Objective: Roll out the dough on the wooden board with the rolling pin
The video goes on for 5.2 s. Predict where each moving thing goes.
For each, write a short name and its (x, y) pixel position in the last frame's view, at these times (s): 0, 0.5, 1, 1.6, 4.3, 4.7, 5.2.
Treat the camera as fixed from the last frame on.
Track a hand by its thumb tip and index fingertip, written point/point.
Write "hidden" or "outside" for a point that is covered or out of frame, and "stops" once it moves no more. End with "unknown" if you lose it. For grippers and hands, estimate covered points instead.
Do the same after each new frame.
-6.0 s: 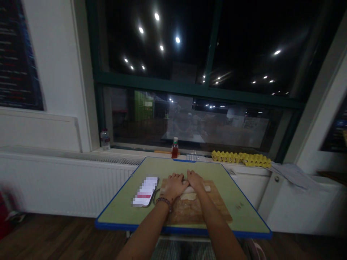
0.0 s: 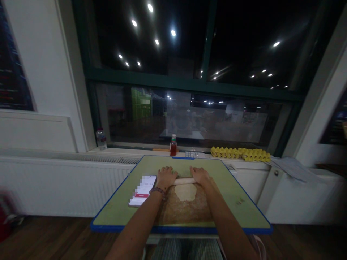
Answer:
left hand: (176, 174)/(176, 173) (177, 177)/(177, 175) (180, 180)/(180, 178) (180, 183)/(182, 180) (184, 179)/(183, 175) (185, 179)/(184, 179) (186, 179)/(184, 181)

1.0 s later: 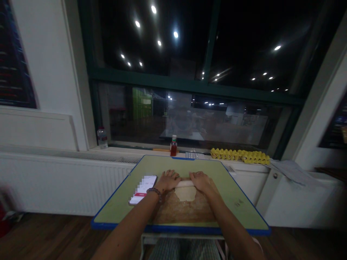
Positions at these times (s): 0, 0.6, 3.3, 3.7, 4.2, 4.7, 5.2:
wooden rolling pin: (185, 183) (185, 184) (186, 185) (187, 185) (187, 186) (187, 188) (188, 190)
left hand: (179, 180)/(179, 179) (179, 183)/(182, 180) (184, 179)/(183, 176) (185, 180)/(184, 180) (186, 180)/(184, 181) (187, 182)/(186, 182) (191, 190)/(191, 183)
right hand: (191, 176)/(192, 177) (191, 176)/(193, 179) (191, 180)/(190, 179) (192, 179)/(190, 180) (192, 180)/(191, 181) (192, 180)/(191, 179) (193, 184)/(193, 181)

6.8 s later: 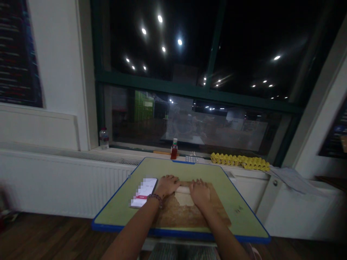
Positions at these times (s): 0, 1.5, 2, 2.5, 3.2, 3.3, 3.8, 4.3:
wooden rolling pin: (184, 189) (184, 195) (181, 199) (182, 200) (185, 192) (184, 191) (185, 188) (186, 188)
left hand: (179, 184)/(180, 184) (182, 182)/(182, 177) (179, 189)/(181, 181) (179, 186)/(181, 181) (184, 181)/(181, 178) (184, 180)/(181, 178) (183, 178)/(180, 176) (181, 177)/(179, 175)
right hand: (193, 186)/(194, 183) (192, 194)/(191, 188) (183, 202)/(190, 193) (185, 200)/(190, 190) (188, 183)/(188, 182) (189, 181)/(188, 181) (192, 172)/(194, 176) (191, 171)/(191, 173)

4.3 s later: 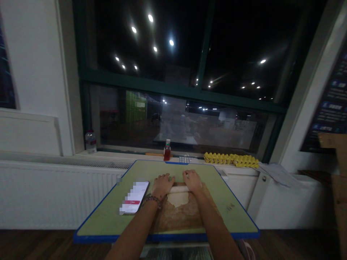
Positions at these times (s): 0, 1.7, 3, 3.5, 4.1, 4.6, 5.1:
left hand: (174, 179)/(172, 177) (175, 178)/(171, 185) (175, 180)/(171, 181) (179, 186)/(176, 185) (180, 187)/(178, 188) (175, 186)/(175, 187) (175, 191)/(177, 189)
right hand: (184, 172)/(184, 174) (186, 176)/(190, 180) (186, 179)/(187, 182) (189, 187)/(187, 187) (190, 190)/(187, 189) (181, 189)/(178, 187) (180, 193)/(175, 190)

